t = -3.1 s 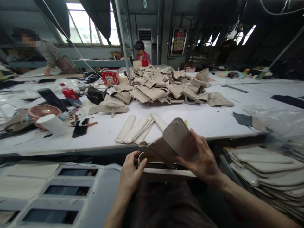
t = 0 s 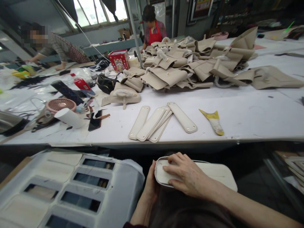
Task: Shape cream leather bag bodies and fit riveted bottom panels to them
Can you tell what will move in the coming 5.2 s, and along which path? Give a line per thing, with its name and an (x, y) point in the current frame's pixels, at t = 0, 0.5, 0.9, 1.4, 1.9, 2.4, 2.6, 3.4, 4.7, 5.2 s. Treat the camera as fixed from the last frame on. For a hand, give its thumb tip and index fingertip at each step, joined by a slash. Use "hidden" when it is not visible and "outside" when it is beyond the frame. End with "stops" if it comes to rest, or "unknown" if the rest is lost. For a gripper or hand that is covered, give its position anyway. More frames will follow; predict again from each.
left hand: (155, 160)/(165, 160) (153, 160)/(159, 159) (152, 161)/(158, 162) (157, 159)/(171, 164) (157, 157)/(169, 163) (153, 172)/(159, 161) (159, 175)/(160, 166) (152, 169)/(162, 167) (153, 164)/(165, 168) (153, 165)/(162, 168)
right hand: (171, 182)/(166, 173) (170, 179)/(161, 174) (167, 182)/(157, 175) (168, 181)/(159, 176) (170, 181)/(160, 175) (168, 181)/(160, 176) (169, 180)/(159, 175) (169, 182)/(159, 175) stops

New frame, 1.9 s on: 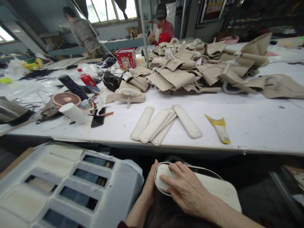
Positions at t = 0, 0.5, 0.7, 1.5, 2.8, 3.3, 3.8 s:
left hand: (158, 160)/(171, 168) (154, 176)/(160, 164) (161, 180)/(161, 171) (153, 172)/(163, 171) (154, 167)/(166, 173) (155, 169)/(164, 172) (158, 170)/(163, 167)

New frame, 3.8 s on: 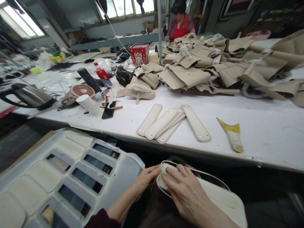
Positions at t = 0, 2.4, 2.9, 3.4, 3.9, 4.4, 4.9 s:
cream oblong insert panel: (202, 196) (202, 191) (208, 192) (209, 192) (210, 192) (205, 192) (201, 195)
cream leather bag body: (199, 196) hidden (193, 185) (196, 189) (197, 190) (191, 190) (188, 194)
left hand: (161, 169)/(165, 166) (221, 207)/(238, 209) (218, 205)/(239, 203) (216, 202)/(239, 206) (221, 204)/(240, 206) (230, 214)/(240, 206) (232, 216)/(246, 211)

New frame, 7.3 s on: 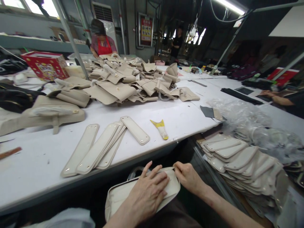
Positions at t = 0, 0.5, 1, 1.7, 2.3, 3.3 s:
left hand: (168, 191)/(173, 180) (168, 194)/(173, 180) (169, 195)/(173, 182) (170, 194)/(174, 180) (169, 193)/(175, 181) (170, 182)/(173, 182)
right hand: (177, 168)/(174, 173) (175, 166)/(171, 168) (177, 176)/(174, 174) (175, 171)/(175, 174) (174, 169)/(174, 174) (175, 182)/(177, 188)

